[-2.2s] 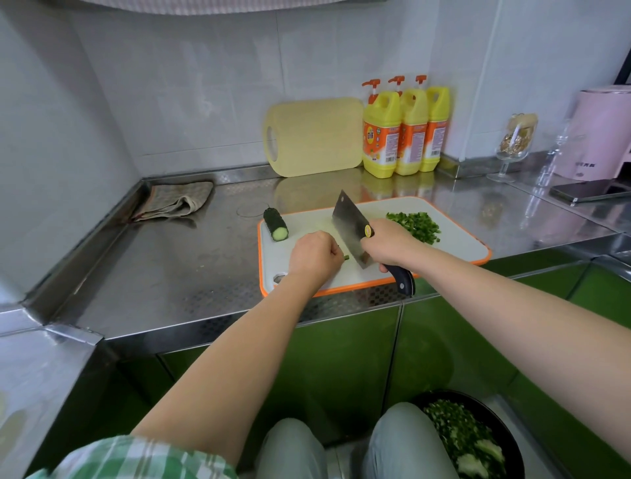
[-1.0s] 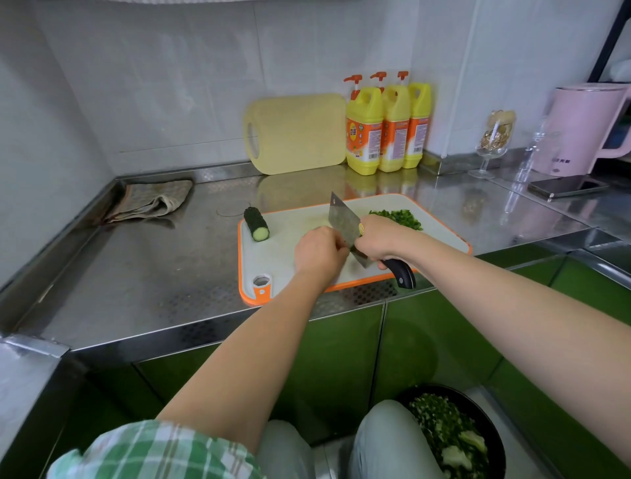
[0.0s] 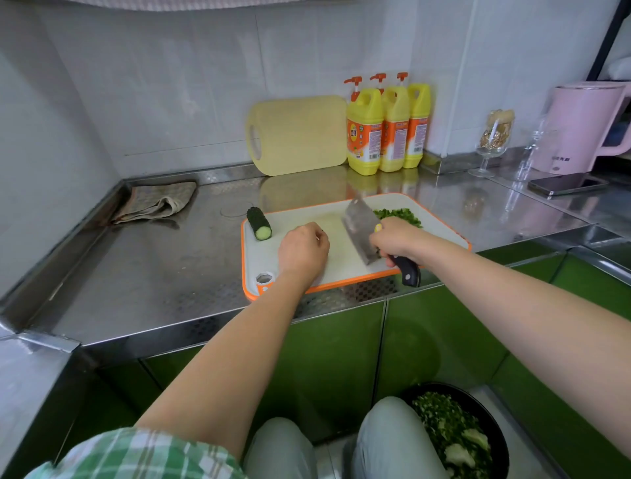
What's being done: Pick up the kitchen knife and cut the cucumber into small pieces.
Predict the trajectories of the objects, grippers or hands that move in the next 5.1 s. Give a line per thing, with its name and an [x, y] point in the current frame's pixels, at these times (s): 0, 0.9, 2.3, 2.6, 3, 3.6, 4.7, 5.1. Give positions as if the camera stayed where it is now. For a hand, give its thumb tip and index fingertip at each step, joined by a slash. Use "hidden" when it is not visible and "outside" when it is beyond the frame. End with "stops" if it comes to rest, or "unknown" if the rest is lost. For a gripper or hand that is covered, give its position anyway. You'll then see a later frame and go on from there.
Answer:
cleaver with black handle: [366, 234] [302, 235] [319, 230] [318, 230] [314, 234] [324, 230] [348, 246] [364, 238]
small batch of diced cucumber: hidden [310, 234] hidden [363, 241] [363, 241] [363, 241] [382, 250] [389, 254]
left hand: [318, 235]/[320, 238] [288, 231]/[296, 232] [301, 219]/[314, 226] [298, 219]/[311, 226] [295, 219]/[305, 229] [314, 215]/[323, 227] [299, 249]/[299, 257] [301, 254]/[303, 266]
right hand: [382, 241]/[378, 246] [341, 214]/[331, 208] [341, 215]/[344, 211] [366, 221]/[359, 227] [367, 220]/[359, 225] [336, 235]/[342, 232] [369, 248]/[373, 253] [386, 242]/[391, 248]

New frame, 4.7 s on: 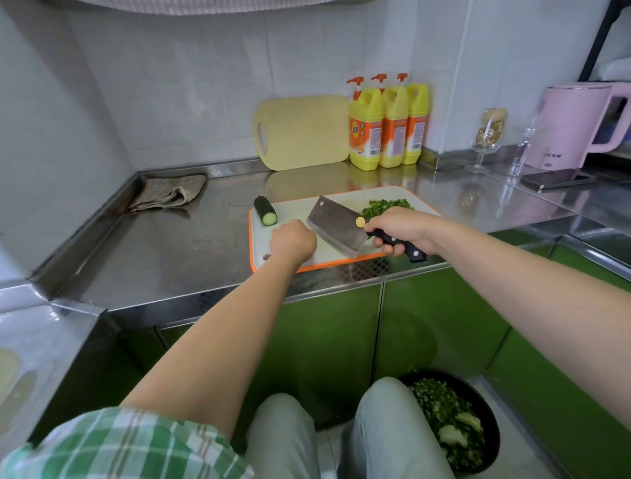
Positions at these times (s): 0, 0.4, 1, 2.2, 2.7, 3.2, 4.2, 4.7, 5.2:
cleaver with black handle: [347, 228] [362, 221] [377, 216] [372, 216] [332, 212] [329, 208] [321, 208] [316, 210] [313, 213]
dark green cucumber piece: [265, 210] [265, 210] [265, 210] [265, 210] [265, 205] [270, 203] [308, 229] stops
left hand: [303, 232]/[302, 241] [304, 236]/[306, 248] [306, 238]/[304, 248] [300, 233]/[302, 245] [269, 214]/[264, 214] [275, 206]/[266, 215] [309, 220]/[298, 235] stops
right hand: [366, 230]/[369, 234] [382, 225]/[386, 230] [390, 220]/[393, 225] [383, 219]/[384, 226] [346, 221]/[354, 230] [349, 223]/[349, 224] [333, 211]/[331, 218] [331, 214]/[328, 221] [325, 218]/[326, 224]

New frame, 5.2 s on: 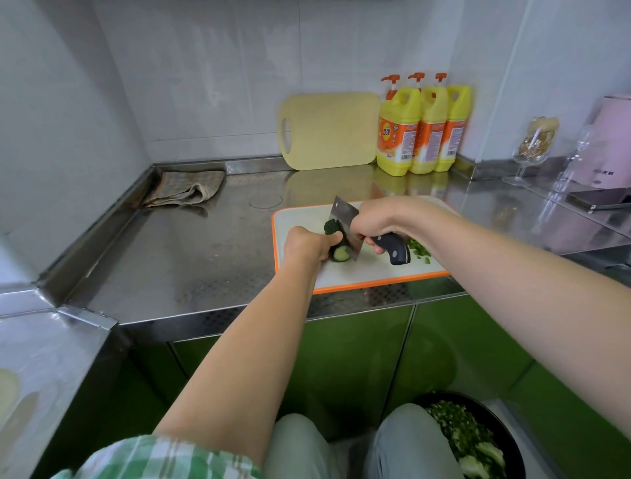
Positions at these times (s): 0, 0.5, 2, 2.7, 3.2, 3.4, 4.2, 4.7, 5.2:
cleaver with black handle: [350, 227] [343, 230] [341, 232] [387, 232] [387, 232] [387, 232] [380, 227] [382, 232] [382, 233]
dark green cucumber piece: [337, 241] [334, 241] [322, 249] [362, 241] [367, 237] [374, 244] [366, 244] stops
left hand: [343, 235]/[322, 245] [338, 235]/[322, 246] [312, 233]/[307, 248] [372, 231]/[343, 235] [355, 234]/[352, 237] [358, 241]/[358, 248] [370, 252]/[359, 233] [370, 254]/[362, 234] [371, 254]/[363, 237]
right hand: [363, 233]/[364, 241] [358, 245]/[356, 254] [353, 248]/[352, 252] [399, 243]/[400, 248] [401, 247]/[403, 253] [401, 249]/[404, 254] [401, 236]/[396, 243] [401, 238]/[397, 248] [402, 240]/[403, 253]

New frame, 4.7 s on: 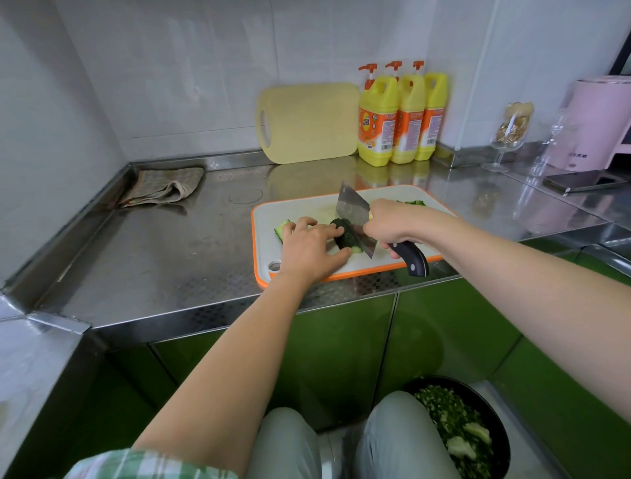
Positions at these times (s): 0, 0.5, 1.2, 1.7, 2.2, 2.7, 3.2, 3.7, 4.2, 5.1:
cleaver with black handle: [359, 222] [358, 224] [357, 224] [352, 216] [361, 210] [361, 222] [348, 225] [359, 223] [354, 223] [347, 226]
left hand: [349, 245]/[341, 225] [349, 245]/[342, 228] [349, 246]/[342, 234] [350, 247]/[341, 233] [349, 246]/[342, 232] [348, 246]/[342, 231] [348, 246]/[343, 238] [346, 246]/[341, 229] [346, 245]/[338, 232] [346, 245]/[341, 238]
right hand: [377, 227]/[375, 238] [378, 229]/[380, 242] [378, 226]/[383, 241] [368, 233]/[368, 239] [380, 219]/[377, 224] [381, 222]/[384, 233] [364, 240]/[365, 247] [375, 238]/[375, 242] [375, 232]/[373, 237] [365, 243]/[366, 252]

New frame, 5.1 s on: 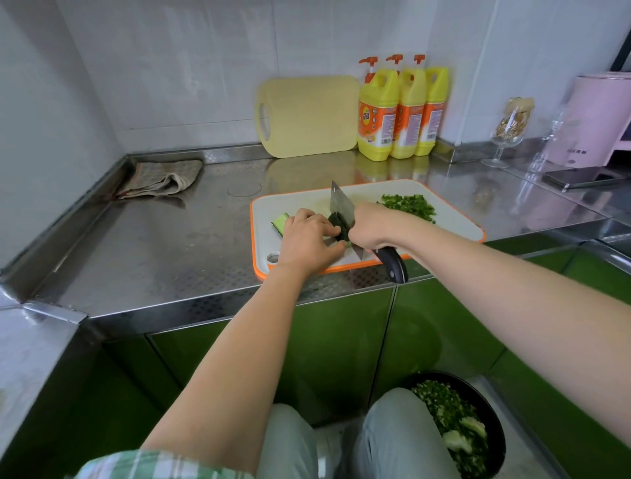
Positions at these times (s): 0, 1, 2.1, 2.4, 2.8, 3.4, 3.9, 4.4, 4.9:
cleaver with black handle: [346, 217] [354, 216] [339, 212] [349, 206] [380, 178] [388, 179] [370, 209] [358, 210] [356, 208]
dark green cucumber piece: [339, 227] [339, 229] [335, 228] [336, 226] [349, 228] [353, 226] [339, 229] [336, 230] [333, 232]
left hand: [346, 238]/[340, 231] [343, 238]/[335, 229] [343, 239]/[341, 237] [343, 239]/[339, 231] [336, 232]/[350, 211] [345, 232]/[347, 218] [340, 237]/[329, 212] [313, 217]/[297, 207] [293, 229]/[288, 219]
right hand: [364, 235]/[366, 244] [374, 224]/[373, 235] [356, 234]/[358, 239] [361, 216]/[361, 221] [383, 191]/[386, 196] [392, 197]/[394, 203] [384, 226]/[382, 230] [375, 228]/[373, 228] [376, 237]/[372, 233]

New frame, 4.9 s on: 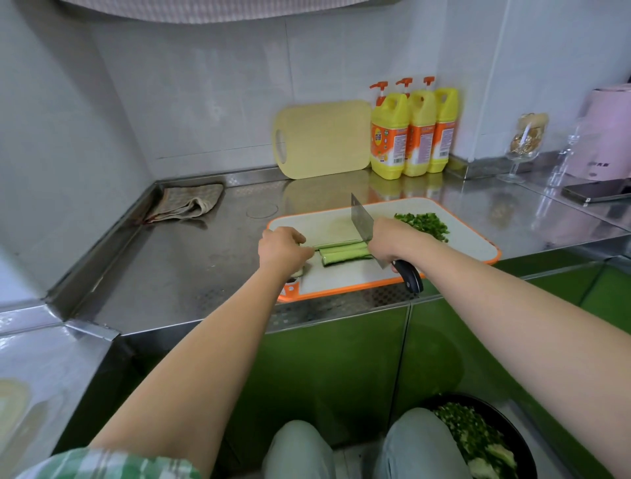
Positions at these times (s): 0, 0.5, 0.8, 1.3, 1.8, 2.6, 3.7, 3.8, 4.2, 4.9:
dark green cucumber piece: [345, 253] [358, 250] [361, 251] [359, 250] [357, 251] stops
left hand: [307, 250]/[303, 240] [360, 252]/[352, 235] [351, 246]/[351, 237] [350, 248]/[342, 237] [350, 249]/[342, 238] [351, 251]/[341, 237] [340, 247]/[340, 254] stops
right hand: [387, 257]/[383, 253] [384, 249]/[382, 254] [390, 243]/[387, 248] [393, 239]/[388, 245] [383, 256]/[382, 255] [379, 247]/[378, 254] [388, 246]/[384, 253] [384, 247]/[381, 253] [389, 238]/[386, 239] [377, 248]/[374, 251]

